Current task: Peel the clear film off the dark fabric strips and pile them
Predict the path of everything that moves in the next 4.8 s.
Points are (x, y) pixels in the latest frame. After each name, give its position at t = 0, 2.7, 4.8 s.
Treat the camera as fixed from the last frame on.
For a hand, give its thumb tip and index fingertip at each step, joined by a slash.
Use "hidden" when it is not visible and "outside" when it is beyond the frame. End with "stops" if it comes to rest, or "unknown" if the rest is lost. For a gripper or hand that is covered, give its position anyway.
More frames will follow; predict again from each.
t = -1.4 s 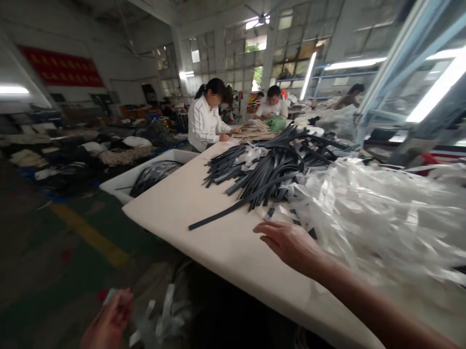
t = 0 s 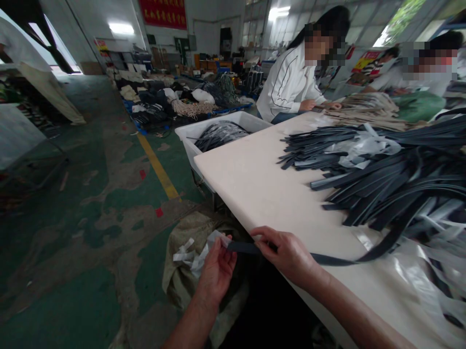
dark fabric strip: (339, 261) outside hidden
clear film sleeve: (217, 239) outside hidden
left hand: (219, 240)/(221, 237) (316, 319)/(324, 325) unknown

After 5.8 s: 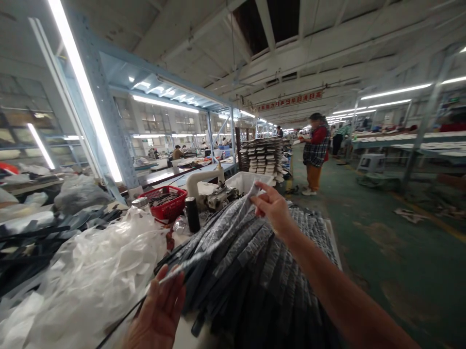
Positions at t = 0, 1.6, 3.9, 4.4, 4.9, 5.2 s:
right hand: (249, 196)/(253, 185) outside unknown

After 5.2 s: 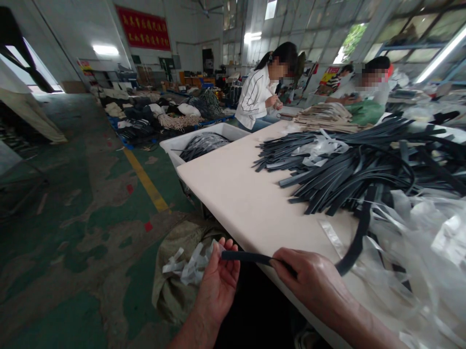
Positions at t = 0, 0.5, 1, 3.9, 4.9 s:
dark fabric strip: (349, 258) (350, 259) (347, 263) (291, 333) outside
clear film sleeve: (216, 249) (221, 246) (217, 243) (257, 289) (271, 313)
left hand: (218, 247)/(221, 242) (218, 243)/(220, 238) (222, 242)/(224, 237) (273, 307)/(283, 306) (298, 342)/(307, 343)
right hand: (275, 259)/(277, 271) (279, 259)/(279, 270) (273, 260)/(273, 270) (293, 344)/outside outside

